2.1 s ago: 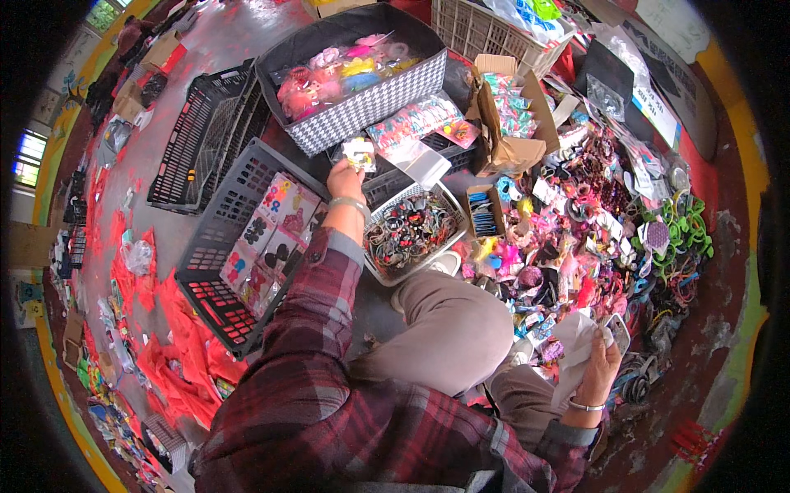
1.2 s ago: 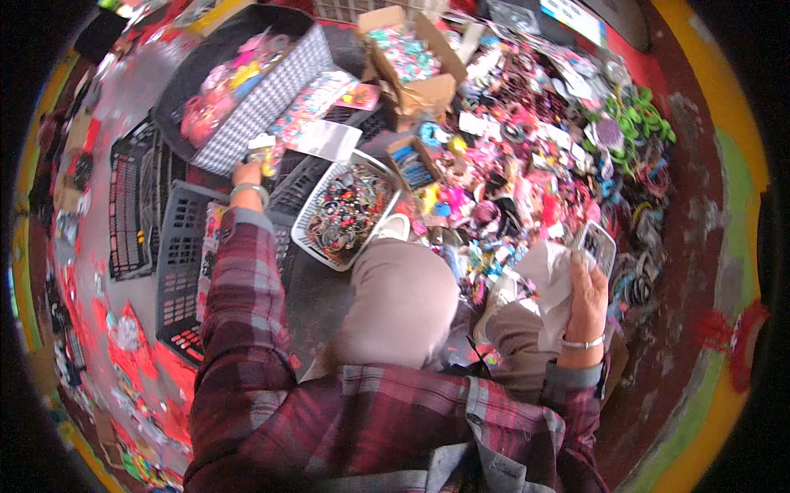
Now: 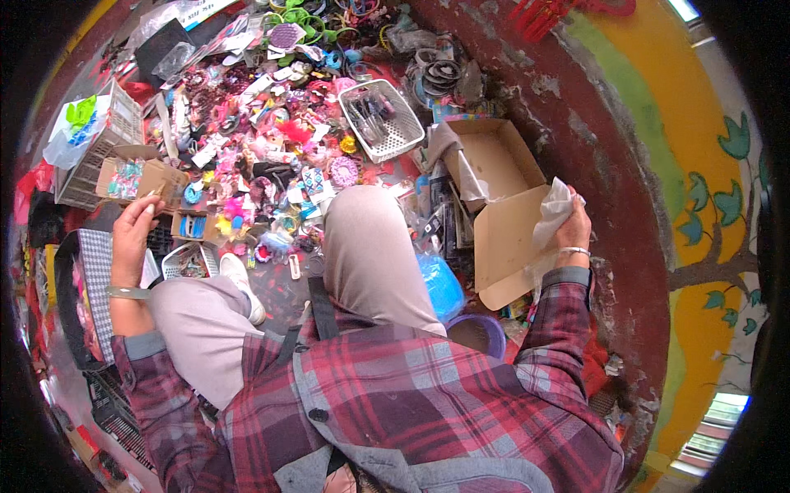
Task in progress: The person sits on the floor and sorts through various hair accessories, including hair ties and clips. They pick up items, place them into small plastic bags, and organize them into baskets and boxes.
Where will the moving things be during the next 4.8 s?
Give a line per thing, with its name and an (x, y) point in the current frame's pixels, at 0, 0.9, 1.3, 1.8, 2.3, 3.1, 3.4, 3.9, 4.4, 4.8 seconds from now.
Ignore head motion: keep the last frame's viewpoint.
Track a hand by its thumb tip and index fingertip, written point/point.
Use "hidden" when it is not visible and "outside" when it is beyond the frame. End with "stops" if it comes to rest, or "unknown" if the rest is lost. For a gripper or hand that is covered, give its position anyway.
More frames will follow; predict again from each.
white wiping cloth: (552, 216) (303, 157) (297, 154) (306, 150) (272, 126) (269, 134) (233, 173) (207, 157) (209, 146) (216, 156)
blue feathery bunny-ear hair clip: (276, 242) (281, 239) (283, 246) (227, 197) (193, 168) (208, 170) (203, 177) (181, 158) (181, 157) (189, 155)
left hand: (149, 208)/(156, 198) (279, 242)/(277, 252) (286, 251)/(286, 253) (223, 198)/(241, 182) (205, 171)/(213, 156) (232, 177)/(250, 156) (244, 192)/(254, 166) (222, 169)/(229, 152) (212, 166)/(218, 156) (218, 168)/(224, 151)
right hand: (577, 196)/(567, 186) (309, 112)/(301, 103) (301, 109)/(296, 107) (313, 106)/(304, 104) (285, 114)/(284, 88) (274, 108)/(268, 100) (247, 148)/(236, 137) (229, 161)/(213, 155) (224, 167)/(213, 167) (235, 156)/(222, 149)

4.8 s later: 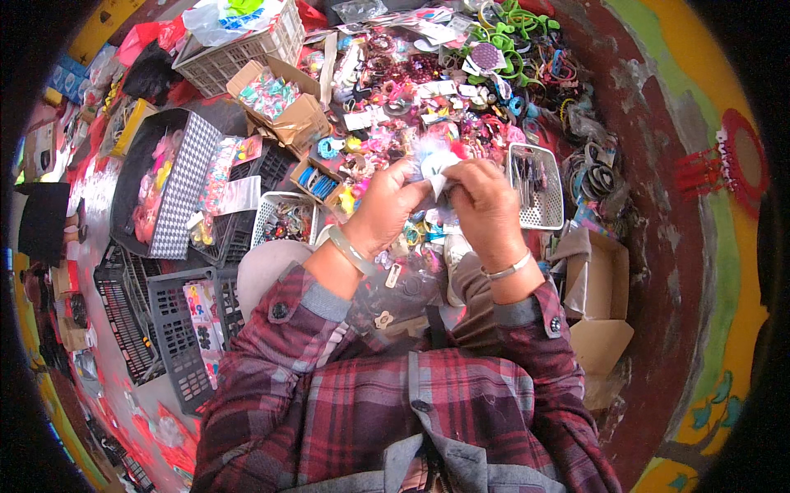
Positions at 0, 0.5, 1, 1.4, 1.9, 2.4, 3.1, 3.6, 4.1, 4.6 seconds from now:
white wiping cloth: (441, 173) (473, 245) (460, 240) (491, 224) (485, 212) (479, 201) (465, 179) (589, 276) (582, 296) hidden
blue feathery bunny-ear hair clip: (428, 160) (421, 160) (426, 168) (422, 160) (427, 161) (405, 161) (423, 169) (409, 168) (434, 194) (409, 248)
left hand: (432, 182)/(443, 167) (384, 160)/(420, 129) (383, 144)/(433, 136) (402, 154)/(418, 136) (409, 160)/(423, 142) (390, 152)/(401, 132) (406, 160)/(419, 139) (395, 160)/(407, 143) (421, 184)/(434, 175) (404, 224)/(417, 217)
right hand: (459, 185)/(453, 172) (478, 186)/(453, 197) (470, 203)/(457, 175) (495, 178)/(491, 164) (433, 195)/(426, 183) (496, 176)/(491, 163) (482, 173)/(481, 170) (618, 267)/(615, 266) (612, 314)/(610, 314) (430, 288)/(400, 241)

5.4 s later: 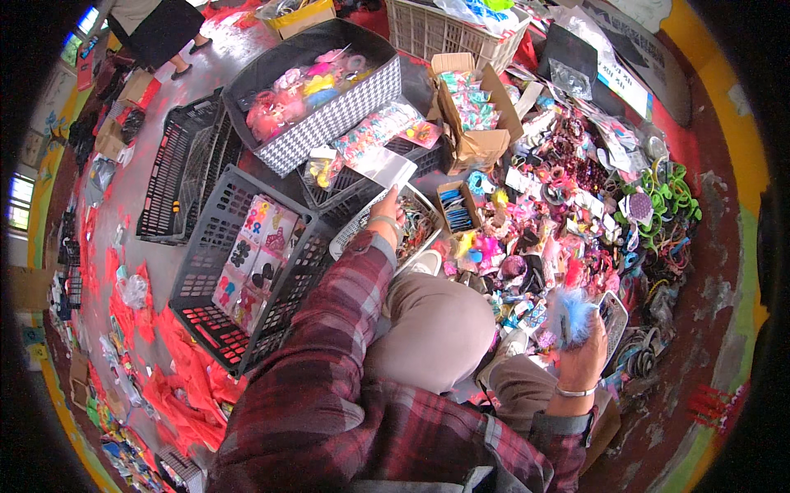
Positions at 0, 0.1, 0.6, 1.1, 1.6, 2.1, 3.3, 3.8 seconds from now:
blue feathery bunny-ear hair clip: (570, 317) (568, 319) (559, 323) (553, 327) (550, 327) (546, 326) (538, 327) (444, 228)
left hand: (394, 186)/(397, 198) (396, 183)/(399, 196) (392, 188)/(399, 191) (383, 191)/(390, 196) (393, 186)/(400, 188) (392, 191)/(396, 190) (399, 169)/(402, 170) (402, 181)/(409, 183)
right hand: (599, 311)/(585, 304) (596, 311)/(581, 308) (586, 316)/(574, 309) (580, 316)/(568, 309) (577, 316)/(566, 313) (574, 315)/(563, 312) (557, 314)/(551, 311) (438, 199)/(437, 200)

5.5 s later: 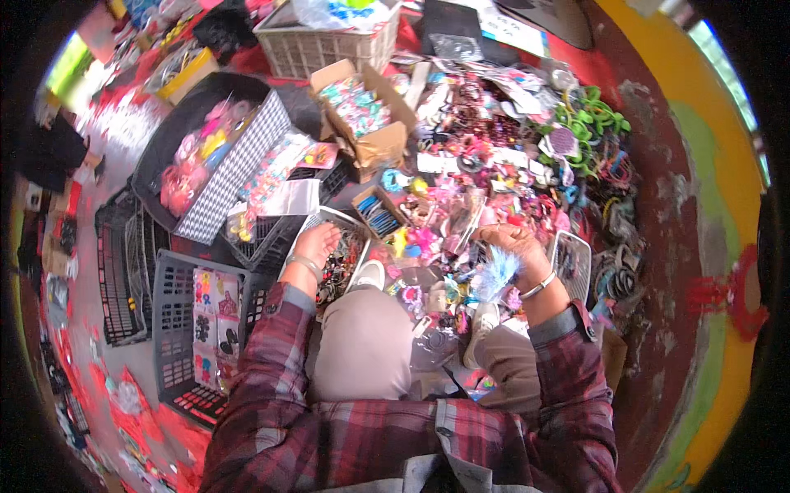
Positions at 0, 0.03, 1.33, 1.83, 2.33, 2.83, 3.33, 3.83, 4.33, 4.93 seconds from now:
blue feathery bunny-ear hair clip: (495, 272) (506, 279) (568, 293) (559, 323) (560, 304) (553, 297) (549, 301) (572, 263) (559, 265) (551, 261)
small clear plastic bag: (464, 224) (475, 233) (553, 189) (540, 279) (546, 272) (547, 260) (540, 251) (532, 232) (541, 257) (544, 246)
left hand: (327, 223)/(331, 223) (337, 221)/(340, 219) (535, 189)/(550, 178) (550, 263)/(557, 243) (557, 250)/(552, 247) (540, 246)/(538, 240) (514, 245)/(522, 239) (516, 232)/(513, 233) (537, 295)/(539, 293) (536, 253)/(536, 252)
right hand: (486, 231)/(477, 229) (500, 238)/(490, 236) (579, 248)/(568, 239) (560, 286)/(555, 280) (567, 266)/(564, 258) (568, 258)/(568, 250) (556, 273)/(555, 262) (582, 239)/(572, 235) (590, 235)/(576, 232) (566, 271)/(563, 248)

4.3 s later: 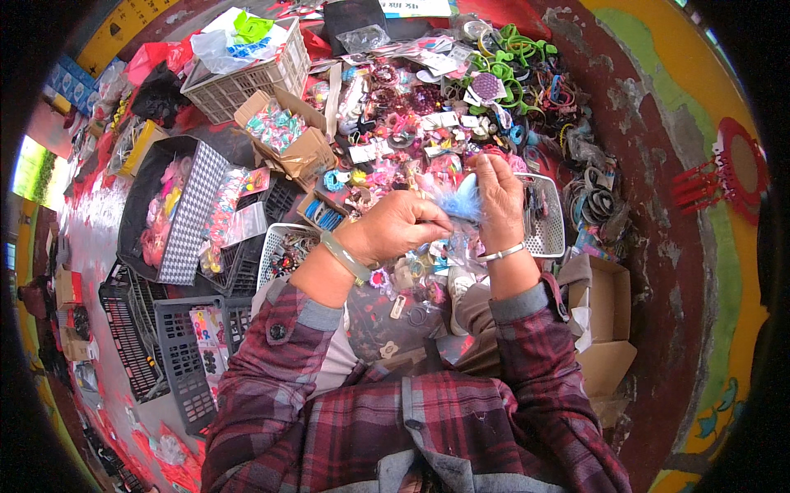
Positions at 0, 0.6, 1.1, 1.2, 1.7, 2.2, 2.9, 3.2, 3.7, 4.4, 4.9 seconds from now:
blue feathery bunny-ear hair clip: (462, 200) (437, 198) (494, 152) (489, 153) (434, 173) (437, 187) (438, 188) (435, 195) (444, 190) (442, 186) (438, 183)
small clear plastic bag: (430, 197) (414, 185) (409, 190) (411, 193) (418, 211) stops
left hand: (441, 236)/(444, 234) (407, 194)/(413, 194) (402, 197)/(399, 203) (404, 196)/(399, 205) (413, 204)/(410, 209) (410, 196)/(414, 203) (411, 194)/(415, 207) (410, 193)/(410, 210) (415, 190)/(423, 200) (413, 191)/(421, 191) (415, 192)/(428, 183)
right hand: (483, 158)/(469, 161) (467, 202)/(439, 179) (510, 163)/(511, 166) (506, 163)/(506, 163) (456, 196)/(460, 170) (466, 198)/(464, 179) (467, 202)/(474, 188) (462, 208)/(465, 192) (464, 202)/(467, 183) stops

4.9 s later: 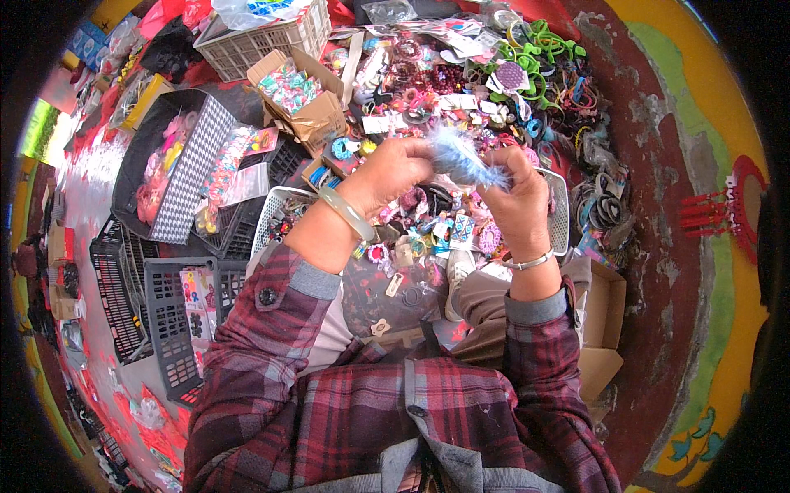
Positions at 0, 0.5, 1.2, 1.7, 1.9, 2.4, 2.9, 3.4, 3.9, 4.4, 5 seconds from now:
blue feathery bunny-ear hair clip: (463, 161) (457, 180) (456, 188) (458, 202) (458, 206) (451, 210) (507, 137) (460, 132) (473, 140) (465, 139) (466, 129)
small clear plastic bag: (442, 191) (445, 192) (446, 199) (449, 212) (450, 215) (446, 220) (469, 127) (436, 119) (433, 109) (439, 110) (448, 107)
left hand: (437, 168)/(451, 160) (433, 167)/(448, 170) (447, 168)/(460, 169) (452, 175)/(463, 181) (457, 179)/(465, 183) (456, 165)/(463, 171) (453, 150)/(457, 149) (417, 106)/(437, 91) (453, 126)/(460, 107) (456, 137)/(463, 120) (463, 146)/(483, 141)
right hand: (483, 183)/(488, 166) (483, 194)/(482, 176) (474, 200)/(471, 179) (480, 198)/(471, 184) (483, 200)/(477, 191) (473, 204)/(470, 196) (521, 146)/(517, 139) (470, 151)/(466, 141) (472, 170)/(468, 155) (469, 165)/(470, 146) (476, 161)/(479, 149)

